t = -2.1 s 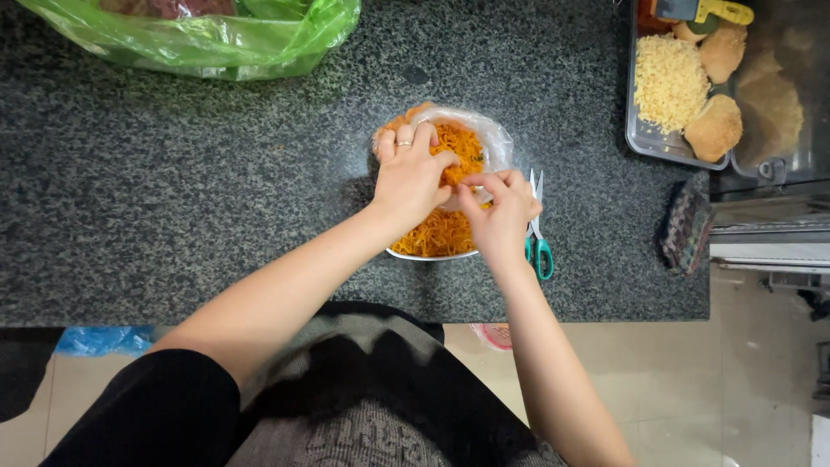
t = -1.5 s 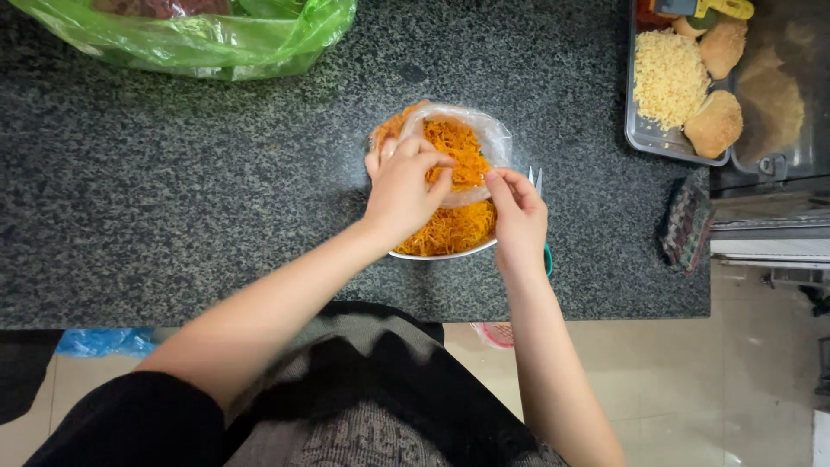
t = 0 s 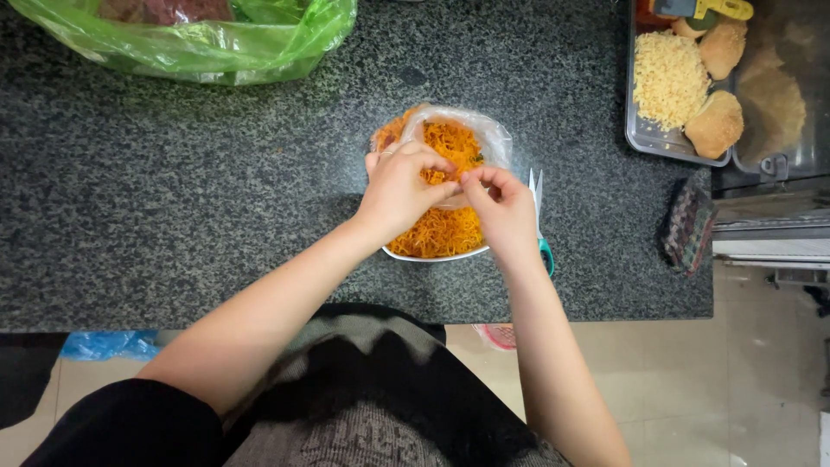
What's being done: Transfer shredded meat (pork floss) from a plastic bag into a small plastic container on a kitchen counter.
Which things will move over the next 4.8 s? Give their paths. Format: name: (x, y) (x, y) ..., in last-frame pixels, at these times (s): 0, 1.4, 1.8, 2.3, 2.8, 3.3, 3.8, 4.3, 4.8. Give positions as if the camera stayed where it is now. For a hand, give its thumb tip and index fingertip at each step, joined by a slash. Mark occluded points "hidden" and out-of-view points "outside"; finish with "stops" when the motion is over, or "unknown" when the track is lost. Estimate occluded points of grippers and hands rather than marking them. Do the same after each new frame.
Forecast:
pinch of orange pork floss: (459, 180) (460, 219) (460, 219) (459, 220) (456, 227) (457, 221) (457, 223) (455, 230) (457, 220)
left hand: (457, 188)/(452, 173) (459, 224)/(454, 220) (456, 228)/(455, 226) (455, 225)/(452, 216) (452, 230)/(450, 224) stops
right hand: (464, 180)/(463, 179) (463, 224)/(464, 221) (482, 224)/(478, 223) (465, 226)/(462, 225) (460, 229)/(459, 226) (486, 226)/(482, 226) (458, 231)/(459, 227) (458, 231)/(461, 232) (481, 225)/(478, 222)

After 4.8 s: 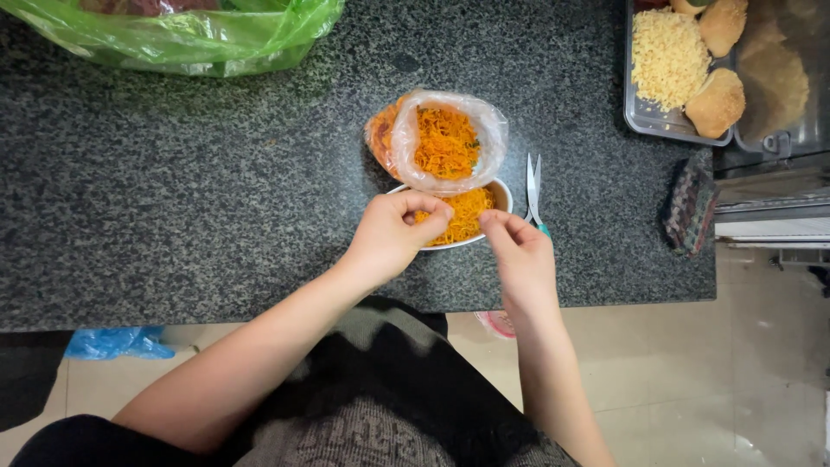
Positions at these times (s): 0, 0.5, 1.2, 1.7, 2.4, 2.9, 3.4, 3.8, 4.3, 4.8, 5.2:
right hand: (480, 217)/(476, 214) (461, 231)/(460, 231) (460, 229)/(460, 220) (462, 226)/(465, 219) (464, 230)/(464, 230) (465, 229)/(468, 232) (461, 231)/(460, 231) (473, 228)/(472, 225) (457, 230)/(458, 226) (463, 228)/(471, 222) (457, 227)/(458, 218)

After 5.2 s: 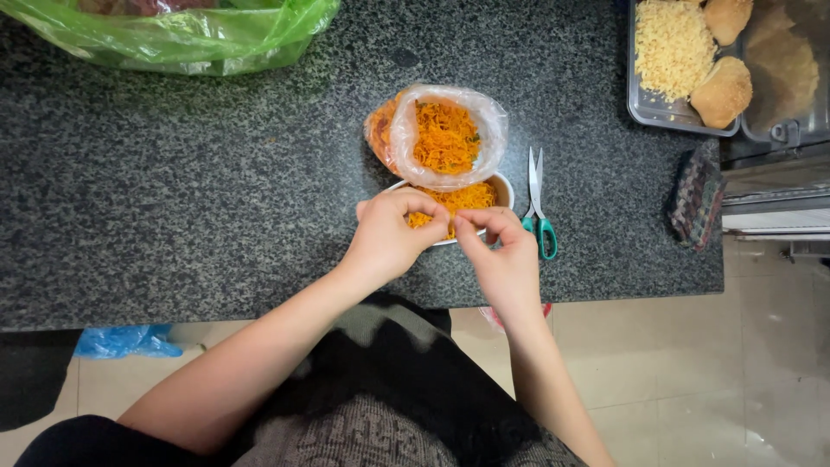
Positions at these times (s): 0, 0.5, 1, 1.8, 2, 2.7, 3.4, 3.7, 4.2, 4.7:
left hand: (447, 223)/(441, 221) (450, 223)/(445, 224) (446, 218)/(449, 211) (453, 227)/(445, 215) (439, 229)/(426, 223) (424, 223)/(421, 219) (442, 173)/(442, 154) (440, 178)/(441, 161) (442, 169)/(439, 156) (440, 156)/(432, 153)
right hand: (456, 223)/(457, 214) (459, 224)/(459, 222) (470, 218)/(465, 221) (480, 216)/(475, 215) (467, 223)/(472, 216) (474, 191)/(478, 184) (471, 156)/(474, 154) (476, 175)/(476, 174) (494, 178)/(492, 172) (468, 217)/(473, 211)

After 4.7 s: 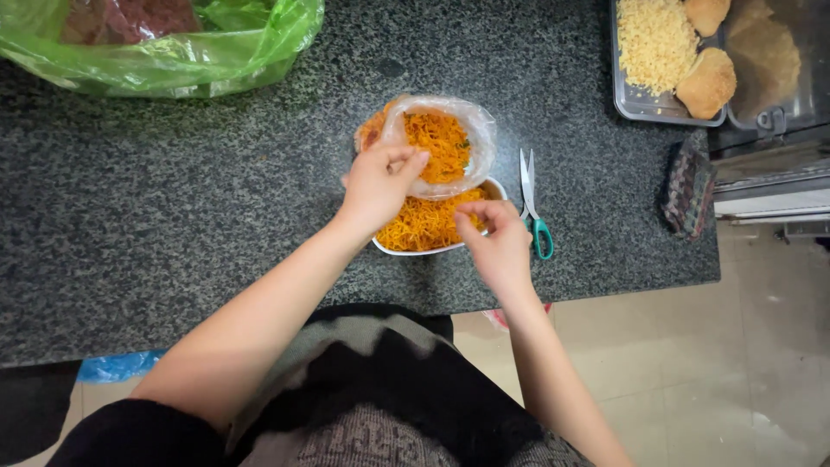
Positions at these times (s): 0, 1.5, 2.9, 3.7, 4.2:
left hand: (426, 160)/(419, 158) (442, 167)/(432, 160) (446, 207)/(442, 203) (448, 210)/(448, 208) (413, 196)/(414, 196)
right hand: (457, 219)/(462, 213) (471, 206)/(469, 205) (452, 211)/(453, 206) (454, 211)/(458, 213) (486, 210)/(486, 209)

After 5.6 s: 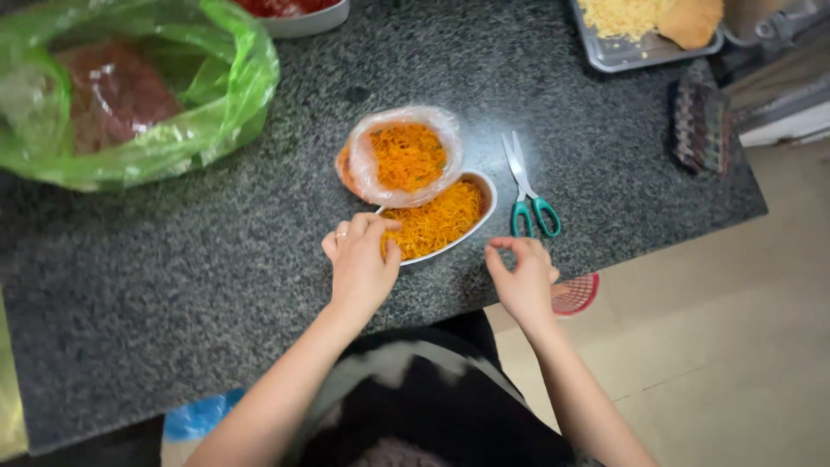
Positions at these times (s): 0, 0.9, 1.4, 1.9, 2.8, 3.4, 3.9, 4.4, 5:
clear plastic bag of pork floss: (401, 157) (361, 162) (378, 169) (372, 164) (392, 162) (399, 170) stops
pinch of orange pork floss: hidden hidden hidden hidden (371, 184) (349, 163) (406, 201) (411, 219) (408, 221)
left hand: (394, 243)/(396, 233) (345, 180)/(340, 177) (352, 158)/(349, 160) (349, 159)/(347, 151) (367, 168)/(360, 165) (338, 168)/(338, 161) (394, 199)/(397, 196) (403, 223)/(400, 221) (403, 229)/(398, 227)
right hand: (488, 251)/(491, 245) (471, 252)/(472, 245) (445, 243)/(443, 235) (402, 221)/(403, 211) (376, 185)/(384, 171) (389, 184)/(395, 166) (418, 216)/(417, 208) (431, 229)/(436, 226) (422, 227)/(420, 219)

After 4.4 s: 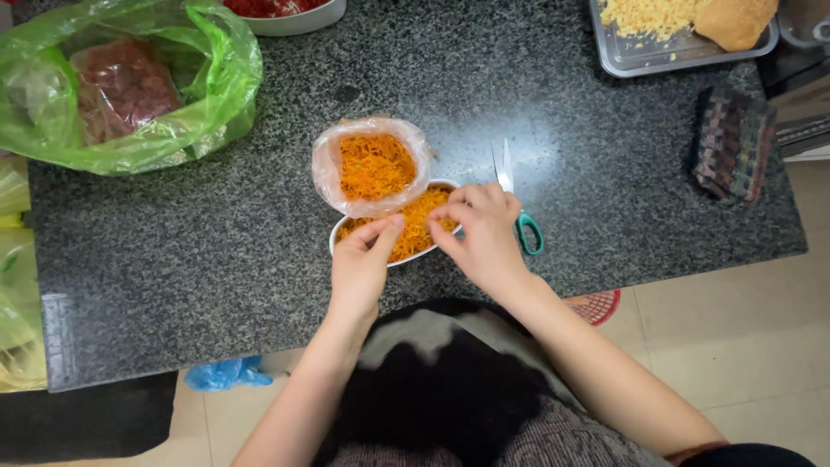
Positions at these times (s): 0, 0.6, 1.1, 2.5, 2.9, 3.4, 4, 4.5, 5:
pinch of orange pork floss: (406, 217) (403, 220) (407, 223) (415, 226) (407, 225) (421, 236) (415, 214) (414, 223) (416, 234)
left hand: (397, 222)/(398, 220) (400, 229)/(398, 227) (403, 229)/(401, 226) (412, 220)/(414, 225) (398, 225)/(398, 230) (421, 246)/(420, 249) (390, 219)/(400, 213) (408, 228)/(405, 223) (413, 234)/(413, 232)
right hand: (428, 225)/(433, 221) (415, 225)/(412, 216) (418, 225)/(417, 221) (423, 232)/(417, 231) (423, 234)/(422, 236) (431, 240)/(429, 237) (437, 221)/(430, 221) (433, 226)/(431, 208) (419, 226)/(422, 227)

